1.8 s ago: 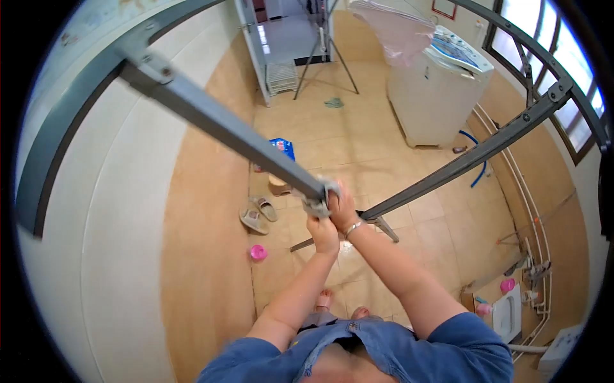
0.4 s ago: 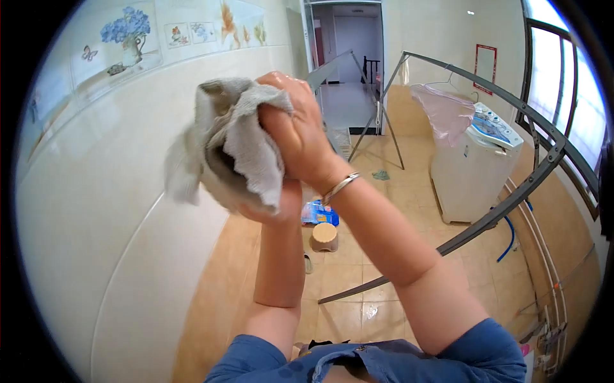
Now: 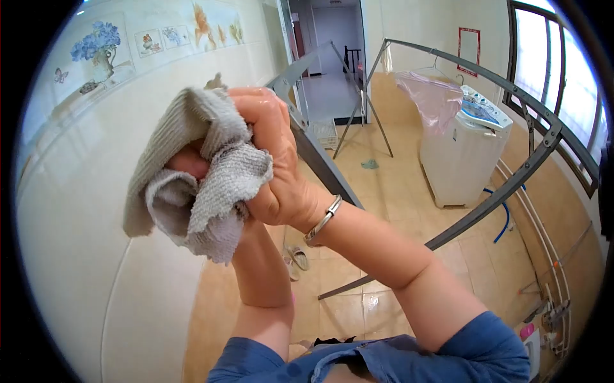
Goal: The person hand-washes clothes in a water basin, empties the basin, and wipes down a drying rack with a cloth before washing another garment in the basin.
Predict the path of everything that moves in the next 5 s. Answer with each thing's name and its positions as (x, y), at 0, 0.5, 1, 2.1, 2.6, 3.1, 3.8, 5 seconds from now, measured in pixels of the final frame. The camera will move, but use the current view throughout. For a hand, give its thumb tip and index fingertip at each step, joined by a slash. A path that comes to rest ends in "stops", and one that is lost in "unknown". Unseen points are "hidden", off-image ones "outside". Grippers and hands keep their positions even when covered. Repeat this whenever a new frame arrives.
gray wiping cloth: (200, 172) (257, 175) (249, 225) (176, 156) (296, 47) (333, 68) (330, 55) (340, 79)
left hand: (161, 182)/(168, 131) (210, 162)/(186, 110) (153, 98)/(208, 62) (156, 143)/(173, 130) (293, 29)/(318, 25) (324, 12)/(346, 36) (324, 29)/(336, 40) (338, 50)/(341, 40)
right hand: (208, 173)/(218, 115) (259, 134)/(278, 77) (309, 106)/outside (396, 173)/(409, 162) (398, 188)/(409, 176) (412, 193)/(419, 188) (291, 61)/(284, 32) (346, 47)/(347, 37)

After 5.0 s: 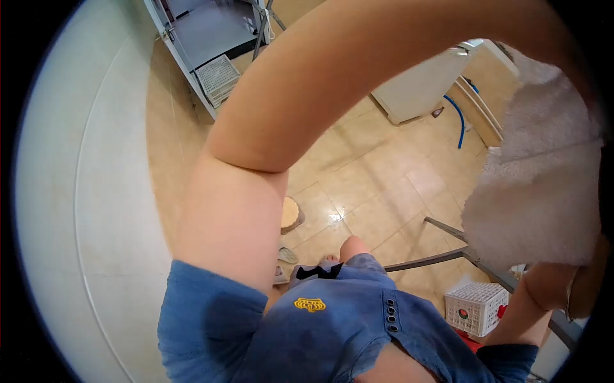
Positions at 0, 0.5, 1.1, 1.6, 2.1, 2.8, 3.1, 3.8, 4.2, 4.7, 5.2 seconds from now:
gray wiping cloth: (537, 182) (463, 44) outside outside outside outside outside outside outside outside outside

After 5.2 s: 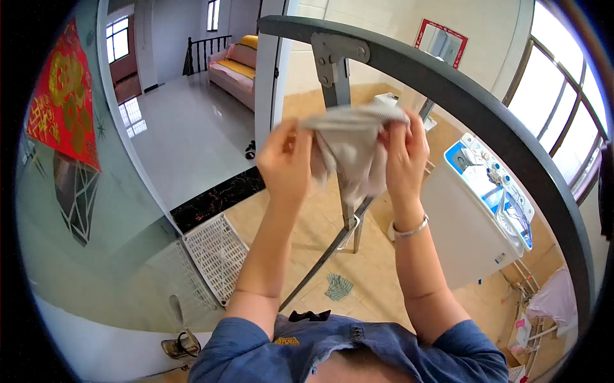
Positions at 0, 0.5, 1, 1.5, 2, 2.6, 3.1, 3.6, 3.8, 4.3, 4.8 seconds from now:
gray wiping cloth: (351, 148) (340, 133) (342, 210) (361, 217) (422, 204) (430, 123) (388, 176) (401, 197) (481, 161) (528, 130) (503, 108)
cream-white cloth item: (428, 72) (428, 72) (428, 72) (428, 72) (428, 72) (428, 72) (428, 72) (428, 72) (428, 72) (469, 108) (449, 94)
left hand: (300, 130)/(298, 123) (328, 146)/(330, 141) (340, 215)/(339, 208) (355, 236)/(353, 232) (412, 209)/(411, 206) (428, 119)/(426, 115) (389, 184)/(383, 178) (399, 191)/(394, 193) (422, 121)/(420, 122) (463, 68)/(459, 65) (445, 63)/(445, 60)
right hand: (392, 121)/(387, 114) (334, 129)/(351, 119) (341, 211)/(351, 200) (364, 218)/(361, 214) (431, 204)/(422, 197) (444, 114)/(433, 112) (386, 175)/(385, 174) (405, 198)/(400, 194) (488, 168)/(482, 160) (519, 133)/(519, 115) (483, 92)/(485, 91)

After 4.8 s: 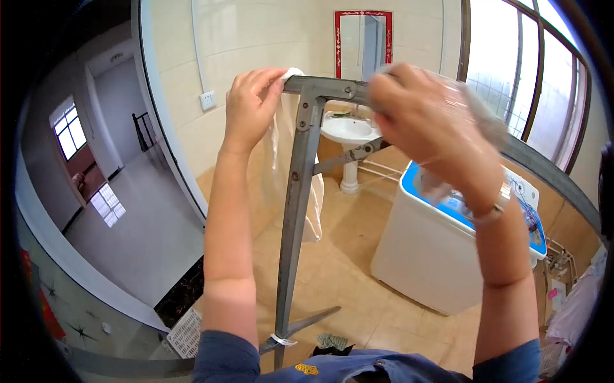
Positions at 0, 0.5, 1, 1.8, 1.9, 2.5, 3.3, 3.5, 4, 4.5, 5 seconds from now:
gray wiping cloth: (460, 124) (413, 131) (501, 159) (524, 170) (523, 167) (497, 136) hidden hidden hidden (558, 325) hidden
cream-white cloth item: (293, 163) (280, 139) (271, 144) (272, 125) (284, 140) (306, 194) stops
left hand: (283, 81)/(284, 72) (243, 52)/(248, 50) (289, 59)/(294, 57) (285, 44)/(291, 42) (309, 65)/(314, 64) (386, 89)/(369, 81) (585, 206)/(576, 195) (584, 203)/(575, 196) unknown
right hand: (388, 106)/(394, 97) (362, 63)/(368, 54) (487, 126)/(497, 109) (528, 151)/(540, 127) (529, 153)/(541, 128) (510, 159)/(516, 146) unknown

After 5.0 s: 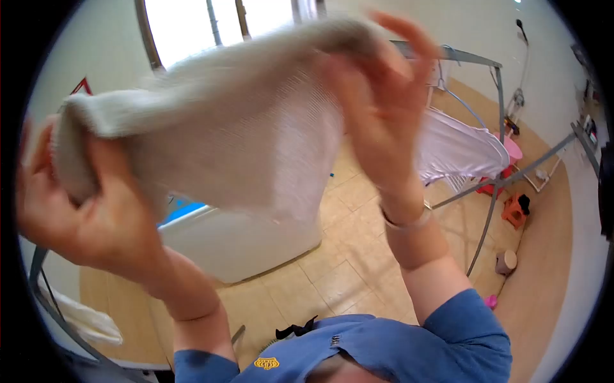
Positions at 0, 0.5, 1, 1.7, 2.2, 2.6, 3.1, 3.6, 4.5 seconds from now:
gray wiping cloth: (225, 124) (324, 95) (421, 72) (383, 79) (290, 239) (336, 233) (346, 252) (319, 312) (380, 180)
pink underwear on blue hanger: (456, 148) (456, 148) (456, 148) (444, 148) (448, 143) (439, 132) (345, 128) (200, 243) (197, 227)
left hand: (94, 125)/(77, 115) (255, 80)/(249, 50) (409, 65)/(396, 41) (345, 37)/(330, 27) (273, 200)/(262, 201) (314, 219)/(308, 203) (330, 220)/(323, 206) (292, 273)/(291, 264) (378, 172)/(388, 158)
right hand: (332, 71)/(341, 45) (274, 97)/(285, 56) (445, 103)/(447, 70) (496, 190)/(496, 192) (501, 165)/(491, 138) (481, 145)/(478, 135) (405, 114)/(401, 99) (265, 225)/(238, 202) (384, 188)/(375, 194)

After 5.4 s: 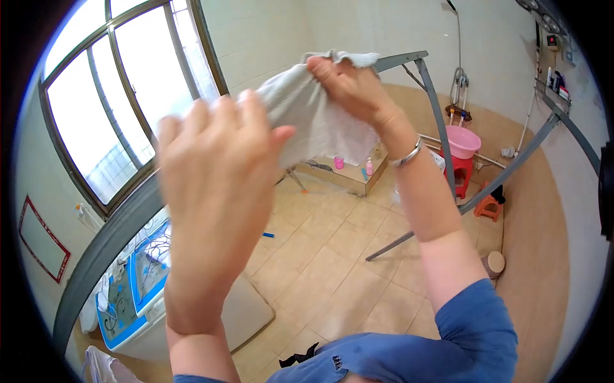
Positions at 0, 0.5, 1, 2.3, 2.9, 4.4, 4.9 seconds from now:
gray wiping cloth: (317, 110) hidden hidden (360, 105) (329, 81) (415, 100) (431, 173)

